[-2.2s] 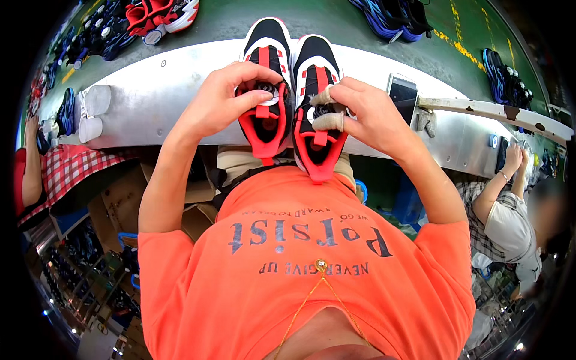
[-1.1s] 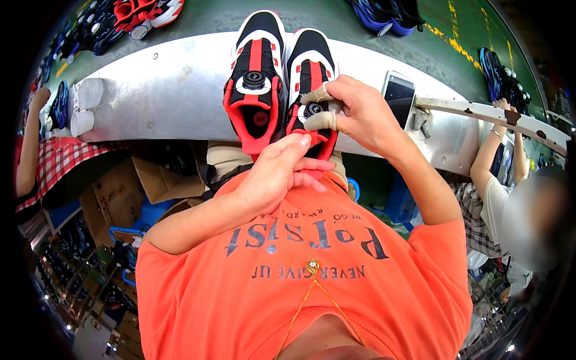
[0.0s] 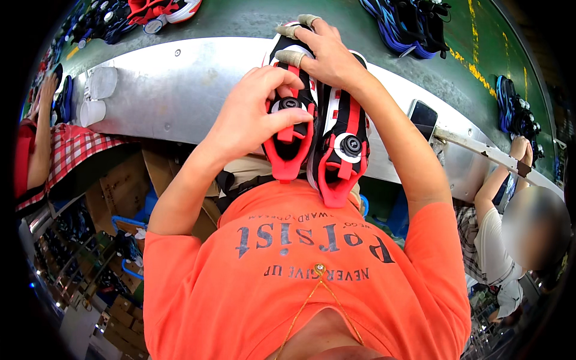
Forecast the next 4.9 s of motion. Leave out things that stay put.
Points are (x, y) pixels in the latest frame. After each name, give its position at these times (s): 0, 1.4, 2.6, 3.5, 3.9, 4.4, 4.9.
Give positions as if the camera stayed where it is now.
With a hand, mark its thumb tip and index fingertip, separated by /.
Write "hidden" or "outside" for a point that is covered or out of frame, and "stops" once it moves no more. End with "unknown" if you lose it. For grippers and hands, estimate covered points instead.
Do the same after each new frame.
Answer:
red, black and white sneaker: (290, 103) (298, 104) outside stops
red, black and white sneaker: (341, 135) (349, 136) outside stops
black and blue dial sneaker: (391, 25) (391, 25) (298, 86) (333, 45) (333, 45) (333, 45) (304, 71)
black and blue dial sneaker: (428, 27) (428, 27) (330, 124) (361, 120) (350, 105) (339, 104) (332, 122)
left hand: (299, 117)/(301, 89) (335, 180)/(327, 169) (267, 90)/(271, 66) (354, 136)/(339, 137) (355, 121)/(350, 130) (346, 123)/(345, 129) (291, 58)/(289, 53)
right hand: (284, 56)/(281, 29) (335, 56)/(323, 46) (297, 177)/(297, 163) (372, 133)/(362, 108) (370, 114)/(366, 91) (367, 107)/(362, 89) (324, 73)/(305, 39)

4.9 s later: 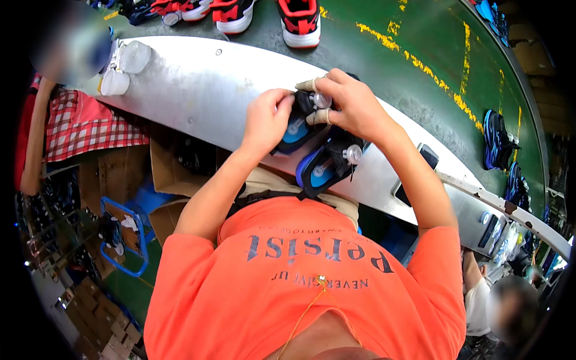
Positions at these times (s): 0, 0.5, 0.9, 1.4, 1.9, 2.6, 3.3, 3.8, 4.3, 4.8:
black and blue dial sneaker: (304, 117) (312, 118) (319, 118) (314, 124) (314, 124) (314, 124) (314, 124) (314, 124) (323, 150) (328, 166)
black and blue dial sneaker: (330, 162) (330, 162) (330, 162) (330, 162) (347, 154) (353, 162) (364, 169) (375, 179) (376, 200) (376, 200)
left hand: (295, 102)/(295, 97) (316, 122)/(312, 132) (321, 134)/(320, 137) (324, 130)/(310, 130) (348, 181)/(342, 177) (360, 194)/(362, 197) (366, 199)/(370, 202) (372, 207)/(374, 210) (372, 179)/(380, 163) (360, 183)/(372, 162)
right hand: (321, 121)/(308, 88) (332, 128)/(323, 104) (332, 123)/(332, 105) (365, 145)/(359, 123) (365, 176)/(364, 160) (372, 189)/(374, 168) (379, 196)/(380, 175) (381, 202)/(384, 183) (361, 108)/(361, 91) (348, 118)/(348, 100)

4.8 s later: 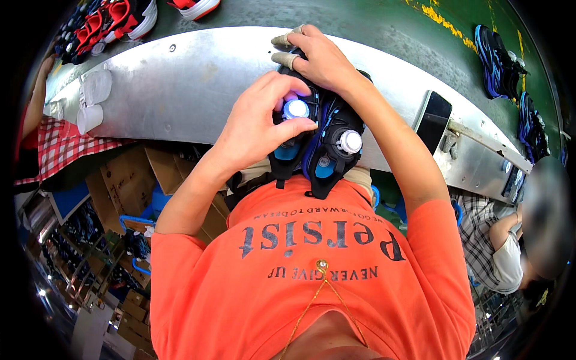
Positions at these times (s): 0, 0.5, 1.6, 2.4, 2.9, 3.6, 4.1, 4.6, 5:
black and blue dial sneaker: (293, 117) (293, 124) (291, 107) (290, 105) (289, 107) (286, 99) (286, 99) (286, 105) (292, 100)
black and blue dial sneaker: (338, 139) (338, 139) (338, 139) (338, 139) (338, 139) (339, 119) (344, 117) (349, 126) (347, 124)
left hand: (299, 120)/(308, 93) (292, 129)/(306, 106) (279, 128)/(296, 131) (280, 129)/(295, 131) (276, 139)/(293, 141) (331, 147)/(340, 156) (333, 146)/(339, 157) (341, 149)/(348, 159) (319, 177)/(328, 157)
right hand: (281, 57)/(278, 39) (277, 60)/(275, 43) (293, 115)/(278, 89) (296, 115)/(284, 92) (311, 96)/(304, 79) (362, 118)/(352, 101) (362, 126)/(365, 93) (314, 103)/(289, 70) (354, 68)/(342, 50)

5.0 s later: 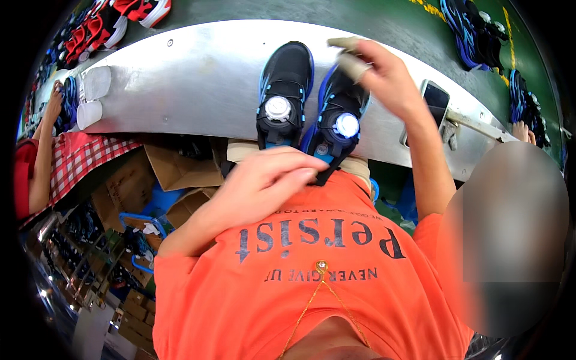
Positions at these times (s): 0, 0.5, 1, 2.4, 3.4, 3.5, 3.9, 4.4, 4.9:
black and blue dial sneaker: (284, 101) outside outside stops
black and blue dial sneaker: (337, 121) (339, 12) outside stops
black and blue dial sneaker: (462, 34) (462, 34) (460, 32) (287, 62) (287, 62) (287, 62) (287, 62) (287, 66) (304, 100)
black and blue dial sneaker: (487, 41) (487, 41) (485, 37) (348, 109) (349, 113) (348, 115) (345, 119) (349, 149) (349, 149)
left hand: (313, 174)/(320, 155) (301, 21)/(298, 14) (239, 23)/(244, 17) (322, 120)/(323, 103) (334, 139)/(331, 147) (336, 142)/(334, 150) (339, 148)/(342, 157) (268, 63)/(264, 49) (279, 87)/(276, 89)
right hand: (343, 66)/(331, 48) (430, 59)/(432, 43) (480, 37)/(486, 43) (389, 119)/(361, 87) (360, 135)/(351, 108) (358, 134)/(352, 106) (354, 148)/(351, 117) (326, 73)/(300, 23) (325, 108)/(308, 88)

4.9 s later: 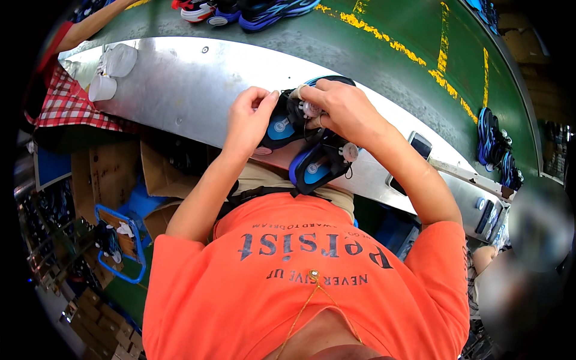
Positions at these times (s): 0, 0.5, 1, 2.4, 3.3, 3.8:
black and blue dial sneaker: (297, 115) (297, 116) (308, 113) (323, 121) stops
black and blue dial sneaker: (324, 162) (324, 162) (324, 162) (356, 152) (361, 148) (362, 148)
left hand: (281, 98)/(277, 102) (296, 126)/(294, 135) (304, 131)/(304, 137) (355, 176)/(352, 183) (357, 170)/(360, 175) (363, 169)/(362, 176)
right hand: (314, 121)/(305, 100) (312, 124)/(302, 99) (316, 122)/(320, 108) (367, 174)/(365, 148) (369, 165)/(371, 148) (361, 163)/(363, 146)

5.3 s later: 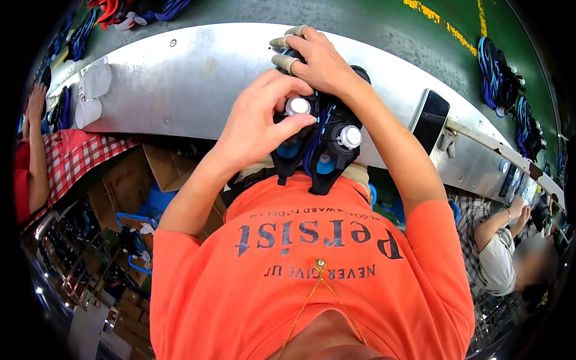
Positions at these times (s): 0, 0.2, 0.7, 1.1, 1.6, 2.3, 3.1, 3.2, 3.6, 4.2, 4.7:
black and blue dial sneaker: (294, 115) (294, 116) (292, 119) (290, 120) (286, 124) (280, 28) (249, 81) (248, 79) outside hidden hidden
black and blue dial sneaker: (337, 137) (337, 137) (337, 137) (337, 137) (337, 137) (336, 54) (300, 89) (299, 88) outside hidden hidden
pair of black and blue sneakers: (500, 76) (500, 76) (500, 76) (500, 76) (500, 76) (500, 76) (500, 76) (500, 76) (500, 76) (495, 68) (490, 61)
left hand: (299, 123)/(311, 97) (306, 124)/(314, 90) (302, 126)/(305, 90) (292, 131)/(303, 96) (237, 129)/(247, 126) (303, 67)/(293, 68) (285, 128)/(282, 127) (283, 128)/(278, 129) outside unknown
right hand: (277, 62)/(277, 45) (280, 62)/(280, 43) (279, 67)/(276, 50) (279, 68)/(275, 51) (307, 111)/(284, 68) (385, 78)/(375, 64) (322, 86)/(317, 60) (327, 85)/(318, 59) (417, 41)/(410, 28) (520, 74)/(526, 79) (494, 68)/(514, 77)

